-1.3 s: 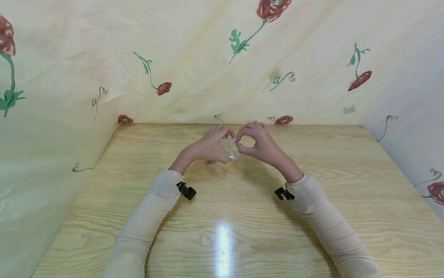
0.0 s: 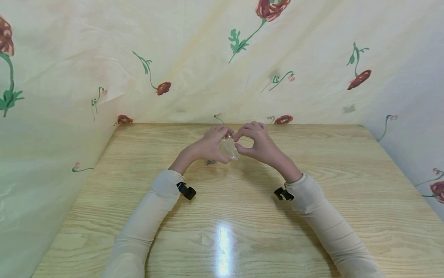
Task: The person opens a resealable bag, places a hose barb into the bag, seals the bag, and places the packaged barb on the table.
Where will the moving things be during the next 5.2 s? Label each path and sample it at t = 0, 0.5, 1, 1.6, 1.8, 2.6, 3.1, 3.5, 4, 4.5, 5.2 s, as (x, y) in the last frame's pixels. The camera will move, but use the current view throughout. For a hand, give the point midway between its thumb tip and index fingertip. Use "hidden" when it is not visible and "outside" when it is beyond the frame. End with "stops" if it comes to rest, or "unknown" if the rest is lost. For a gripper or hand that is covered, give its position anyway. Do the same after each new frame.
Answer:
clear resealable bag with small metal parts: (224, 151) (224, 151) (223, 146) (220, 143) (220, 142) (220, 144) (224, 144) (227, 144) (231, 143) (231, 146) (230, 151)
left hand: (239, 148) (239, 148) (237, 143) (235, 137) (235, 137) (236, 137) (232, 133) (230, 131) (229, 131) (235, 134) (240, 137)
right hand: (243, 144) (243, 144) (244, 144) (245, 145) (244, 146) (244, 142) (248, 136) (250, 133) (252, 131) (248, 133) (243, 138)

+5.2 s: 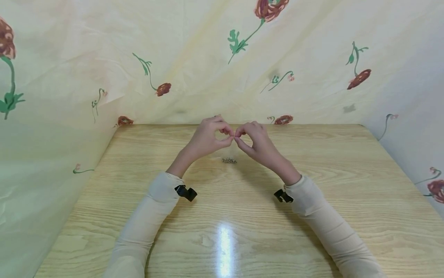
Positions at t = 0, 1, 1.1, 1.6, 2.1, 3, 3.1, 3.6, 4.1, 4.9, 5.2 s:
right hand: (243, 138) (245, 141) (245, 140) (245, 140) (245, 139) (248, 136) (248, 136) (248, 135) (249, 134) stops

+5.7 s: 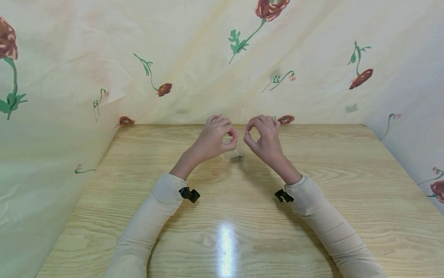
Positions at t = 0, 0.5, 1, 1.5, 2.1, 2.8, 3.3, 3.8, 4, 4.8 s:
left hand: (241, 138) (241, 139) (241, 139) (240, 138) (237, 138) (235, 136) (233, 135) (231, 134) stops
right hand: (255, 131) (257, 130) (258, 129) (259, 128) (260, 127) stops

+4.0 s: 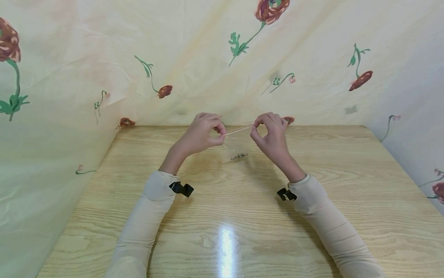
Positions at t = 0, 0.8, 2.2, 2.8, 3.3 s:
right hand: (262, 127) (262, 127) (264, 126) (262, 130) (255, 136)

